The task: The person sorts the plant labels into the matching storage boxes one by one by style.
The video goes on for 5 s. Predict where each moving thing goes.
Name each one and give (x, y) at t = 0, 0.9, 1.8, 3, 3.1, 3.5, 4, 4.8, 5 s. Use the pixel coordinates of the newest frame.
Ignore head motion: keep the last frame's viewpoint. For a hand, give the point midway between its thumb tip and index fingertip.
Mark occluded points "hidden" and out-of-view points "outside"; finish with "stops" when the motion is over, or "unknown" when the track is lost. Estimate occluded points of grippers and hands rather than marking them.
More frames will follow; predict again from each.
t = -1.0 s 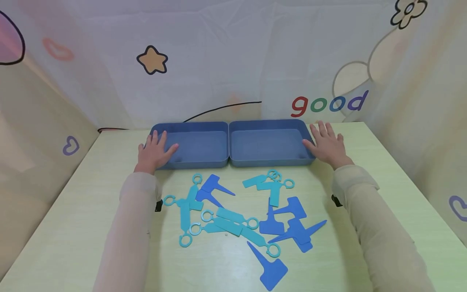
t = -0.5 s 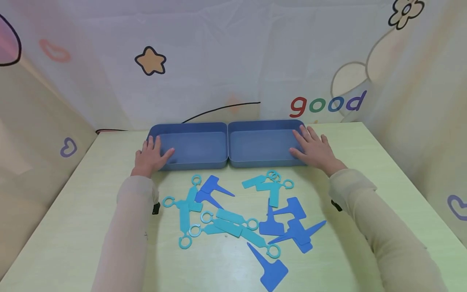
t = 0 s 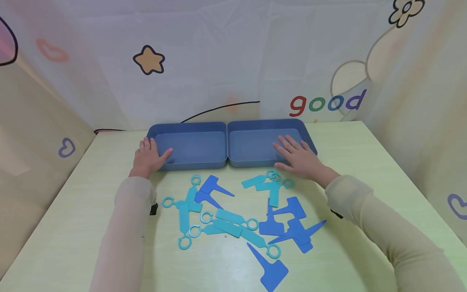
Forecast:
right hand: (274, 154) (259, 182) (262, 183) (264, 181) (264, 181) (264, 182) (270, 180) (283, 171) (281, 173)

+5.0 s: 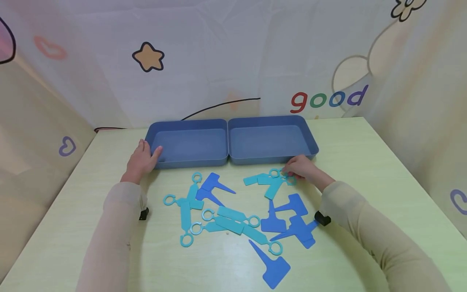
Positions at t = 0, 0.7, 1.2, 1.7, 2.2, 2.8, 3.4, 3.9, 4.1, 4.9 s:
teal ring-top plant label: (275, 187) (276, 185) (273, 156) (269, 131) (274, 121) (268, 125) (262, 138) stops
right hand: (282, 170) (287, 167) (290, 150) (287, 135) (286, 131) (281, 132) (278, 141) (284, 136) (283, 134) (267, 162)

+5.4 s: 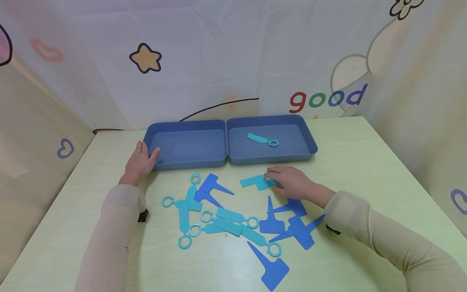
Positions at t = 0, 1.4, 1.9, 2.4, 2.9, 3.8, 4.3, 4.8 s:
teal ring-top plant label: (255, 180) (253, 178) (254, 161) (259, 144) (261, 140) (278, 134) stops
right hand: (268, 179) (269, 174) (271, 161) (275, 146) (276, 140) (288, 143) (285, 139) (278, 142)

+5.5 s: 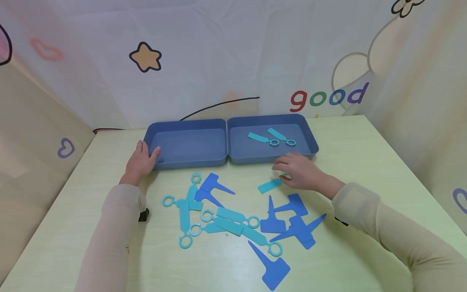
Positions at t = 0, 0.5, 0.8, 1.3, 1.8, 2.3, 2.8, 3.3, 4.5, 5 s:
teal ring-top plant label: (271, 185) (272, 184) (272, 184) (271, 183) (272, 184) (272, 184) (271, 181) (270, 174) (263, 135) (263, 143)
right hand: (276, 172) (282, 177) (283, 177) (282, 175) (282, 174) (284, 172) (285, 172) (285, 167) (278, 136) (277, 142)

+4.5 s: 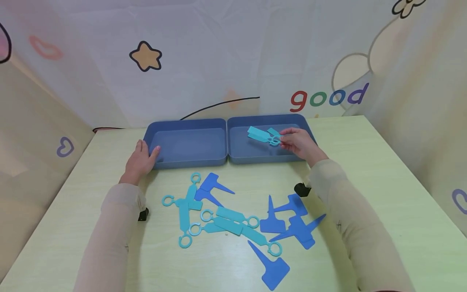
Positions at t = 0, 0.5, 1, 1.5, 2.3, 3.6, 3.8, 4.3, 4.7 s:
teal ring-top plant label: (263, 135) (263, 143) (261, 146) stops
blue T-shaped plant label: (272, 221) (272, 221) (272, 221) (272, 221) (272, 221) (273, 221) (273, 221) (268, 216) (269, 210)
right hand: (278, 136) (277, 142) (277, 146) (276, 142) (263, 174) (273, 200) (274, 200) (278, 200) (285, 199)

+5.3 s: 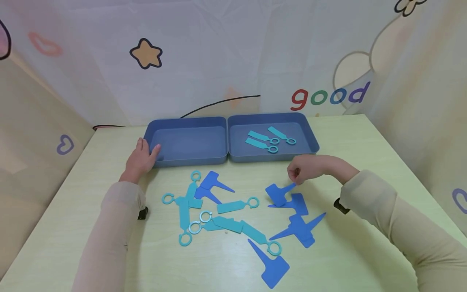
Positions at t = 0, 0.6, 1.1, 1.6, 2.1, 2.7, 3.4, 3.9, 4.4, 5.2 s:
blue T-shaped plant label: (279, 193) (262, 161) (240, 150) (221, 144) (206, 142) (196, 140) (195, 150) (190, 154) stops
right hand: (295, 180) (279, 159) (259, 149) (240, 145) (226, 144) (217, 140) (213, 144) (211, 153) (211, 155) (237, 143)

